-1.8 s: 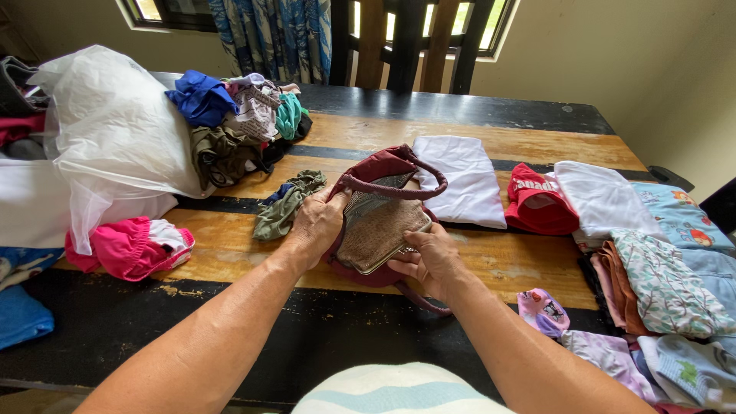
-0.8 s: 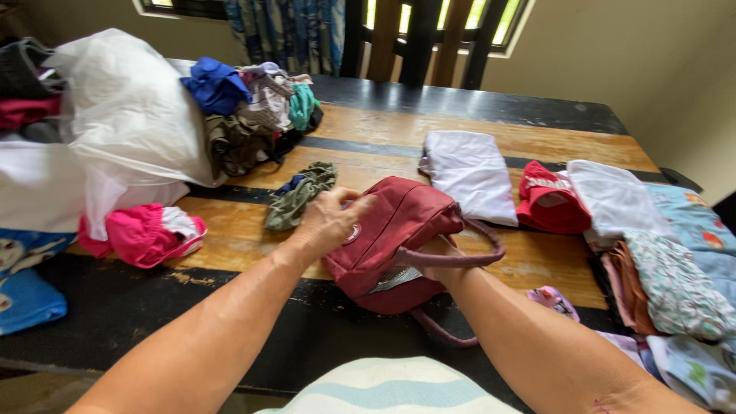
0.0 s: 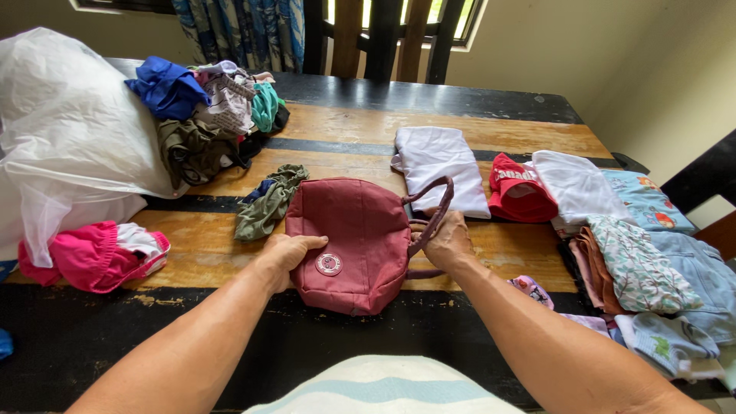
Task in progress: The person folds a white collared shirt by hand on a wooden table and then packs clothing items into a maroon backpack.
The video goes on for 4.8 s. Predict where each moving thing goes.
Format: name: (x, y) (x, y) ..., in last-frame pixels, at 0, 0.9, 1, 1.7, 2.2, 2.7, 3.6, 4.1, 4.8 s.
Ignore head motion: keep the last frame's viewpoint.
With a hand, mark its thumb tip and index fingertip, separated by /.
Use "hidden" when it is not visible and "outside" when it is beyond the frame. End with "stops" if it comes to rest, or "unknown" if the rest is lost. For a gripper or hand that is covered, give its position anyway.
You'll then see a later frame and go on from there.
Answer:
maroon bag with handles: (348, 245) (340, 245) (344, 248) (340, 252) (340, 247) (356, 234) (356, 168) (351, 159) (361, 167)
left hand: (328, 237)/(326, 242) (393, 250)/(370, 188) (402, 279)/(385, 210) (394, 297)/(384, 228) (398, 310)/(387, 244) (357, 313)/(404, 271) (330, 196)/(306, 164) (345, 213)/(341, 185) (350, 157)/(339, 145)
right hand: (420, 230)/(426, 221) (400, 248)/(393, 237) (402, 258)/(395, 243) (416, 246)/(423, 221) (442, 268)/(457, 242) (413, 254)/(435, 240) (389, 189)/(401, 185) (389, 185)/(401, 183) (392, 175)/(394, 178)

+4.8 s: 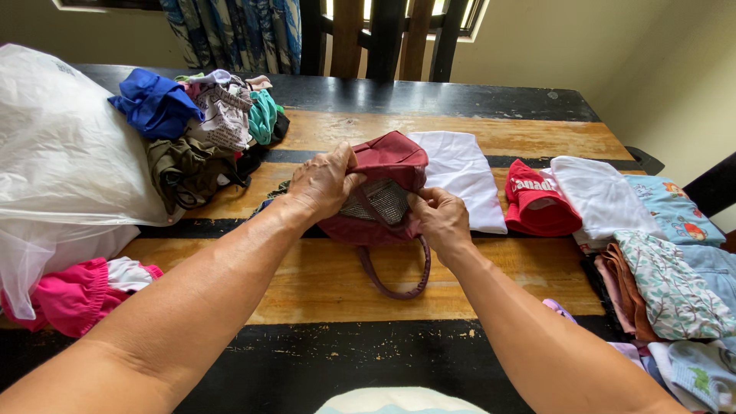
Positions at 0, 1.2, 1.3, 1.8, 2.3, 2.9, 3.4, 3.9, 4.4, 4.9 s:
maroon bag with handles: (375, 187) (373, 193) (372, 192) (366, 188) (364, 186) (361, 192) (364, 199) (360, 203) (390, 213) (384, 236)
left hand: (364, 178)/(351, 165) (389, 212)/(378, 201) (389, 210)/(378, 199) (384, 215)/(375, 202) (374, 200)/(367, 190) (384, 249)/(381, 231) (371, 268)/(381, 243) (352, 227)/(292, 228) (349, 227)/(347, 236) (326, 225)/(328, 218)
right hand: (409, 196)/(411, 197) (428, 212)/(421, 218) (416, 211)/(408, 213) (409, 215)/(418, 212) (375, 224)/(387, 210) (388, 259)/(389, 238) (402, 208)/(415, 224) (407, 215)/(401, 214) (443, 226)/(426, 220) (439, 241)/(428, 243)

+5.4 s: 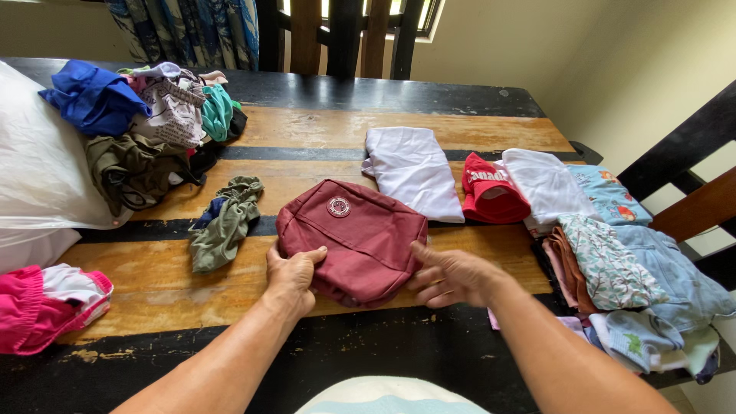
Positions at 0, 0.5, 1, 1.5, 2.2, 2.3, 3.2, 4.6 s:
maroon bag with handles: (352, 241) (392, 263) (380, 258) (353, 253) (361, 255) (359, 262) (360, 261) (490, 176)
red Canada hat: (492, 191) (484, 182) (472, 181) (465, 195) (392, 168) (359, 218) (357, 250) (485, 163)
left hand: (325, 248)/(285, 234) (353, 246)/(327, 234) (342, 243)/(312, 232) (318, 233)/(298, 222) (318, 225)/(318, 223) (315, 216)/(322, 221) (366, 259)/(336, 220) (479, 167)/(454, 148)
right hand: (419, 246)/(416, 266) (510, 170)/(510, 206) (483, 194)/(504, 210) (477, 212)/(501, 216) (419, 192)/(412, 189) (380, 228)/(382, 224) (386, 266)/(421, 244) (520, 189)/(513, 182)

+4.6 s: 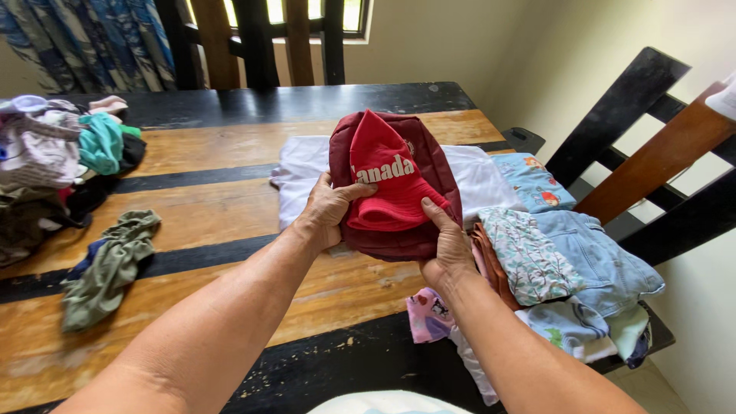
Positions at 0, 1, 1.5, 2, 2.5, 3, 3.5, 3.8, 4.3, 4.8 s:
maroon bag with handles: (394, 190) (386, 165) (376, 161) (378, 152) (378, 152) (380, 147) (379, 150) stops
red Canada hat: (389, 176) (379, 155) (368, 150) (374, 146) (380, 112) (377, 134) (370, 139) (374, 145) stops
folded white shirt: (313, 182) (296, 169) (291, 165) stops
left hand: (376, 183)/(357, 163) (343, 205)/(326, 182) (340, 167)/(332, 171) (330, 164)/(320, 155) (346, 169)/(343, 139) (360, 184)/(368, 177) (363, 172)/(351, 153) (369, 184)/(358, 158) (344, 220)/(328, 181) (342, 224)/(325, 196)
right hand: (425, 202)/(424, 193) (400, 173)/(420, 171) (386, 173)/(427, 175) (352, 189)/(359, 158) (401, 135)/(401, 138) (364, 165)/(369, 140) (375, 171)/(375, 143) (372, 187)/(382, 164) (373, 206)/(378, 168) (366, 216)/(368, 182)

